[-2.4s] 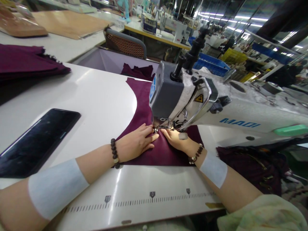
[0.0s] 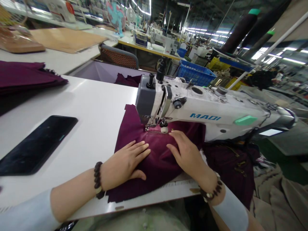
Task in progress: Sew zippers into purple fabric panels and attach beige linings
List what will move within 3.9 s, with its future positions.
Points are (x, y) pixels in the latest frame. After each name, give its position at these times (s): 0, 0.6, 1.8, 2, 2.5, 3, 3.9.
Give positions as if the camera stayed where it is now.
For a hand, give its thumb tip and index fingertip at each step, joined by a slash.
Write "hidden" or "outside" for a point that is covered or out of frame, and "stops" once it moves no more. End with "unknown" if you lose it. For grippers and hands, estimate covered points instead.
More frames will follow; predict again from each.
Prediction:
purple fabric panel with zipper: (155, 153) (149, 156) (147, 157) (147, 156) (146, 154) (146, 155) (129, 179)
left hand: (147, 179)/(151, 151) (150, 150)/(146, 136) (149, 153)/(146, 133) (149, 152)/(146, 132) (150, 149)/(147, 130) (150, 149)/(146, 131) (99, 166)/(112, 144)
right hand: (169, 144)/(167, 135) (153, 143)/(150, 133) (152, 142)/(149, 132) (152, 141)/(149, 131) (151, 138)/(148, 130) (151, 139)/(148, 130) (181, 175)/(178, 161)

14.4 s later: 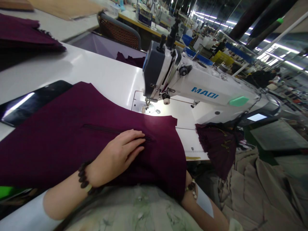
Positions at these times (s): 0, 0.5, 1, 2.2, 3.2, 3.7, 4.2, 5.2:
purple fabric panel with zipper: (103, 141) (104, 140) (107, 138) (125, 122) stops
left hand: (142, 149)/(149, 142) (141, 148)/(145, 141) (144, 147)/(150, 138) (147, 116)/(144, 106) unknown

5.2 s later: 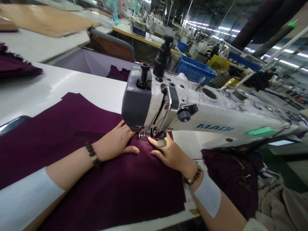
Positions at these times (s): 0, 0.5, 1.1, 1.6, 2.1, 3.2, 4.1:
purple fabric panel with zipper: (111, 164) (115, 161) (129, 153) (135, 149) (136, 148) (138, 161) (139, 158)
right hand: (151, 152)/(148, 143) (146, 168)/(152, 144) (140, 182)/(141, 159) (146, 163)/(146, 147) (144, 165)/(144, 146) (140, 165)/(146, 143) (137, 165)/(146, 143)

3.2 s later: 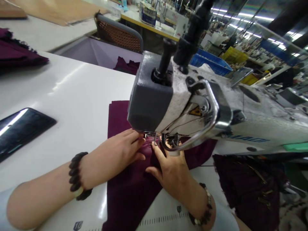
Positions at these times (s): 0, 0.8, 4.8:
purple fabric panel with zipper: (143, 164) (145, 160) (150, 153)
left hand: (144, 154)/(149, 143) (146, 164)/(149, 139) (144, 161)/(146, 139)
right hand: (145, 168)/(153, 143) (143, 167)/(153, 143) outside

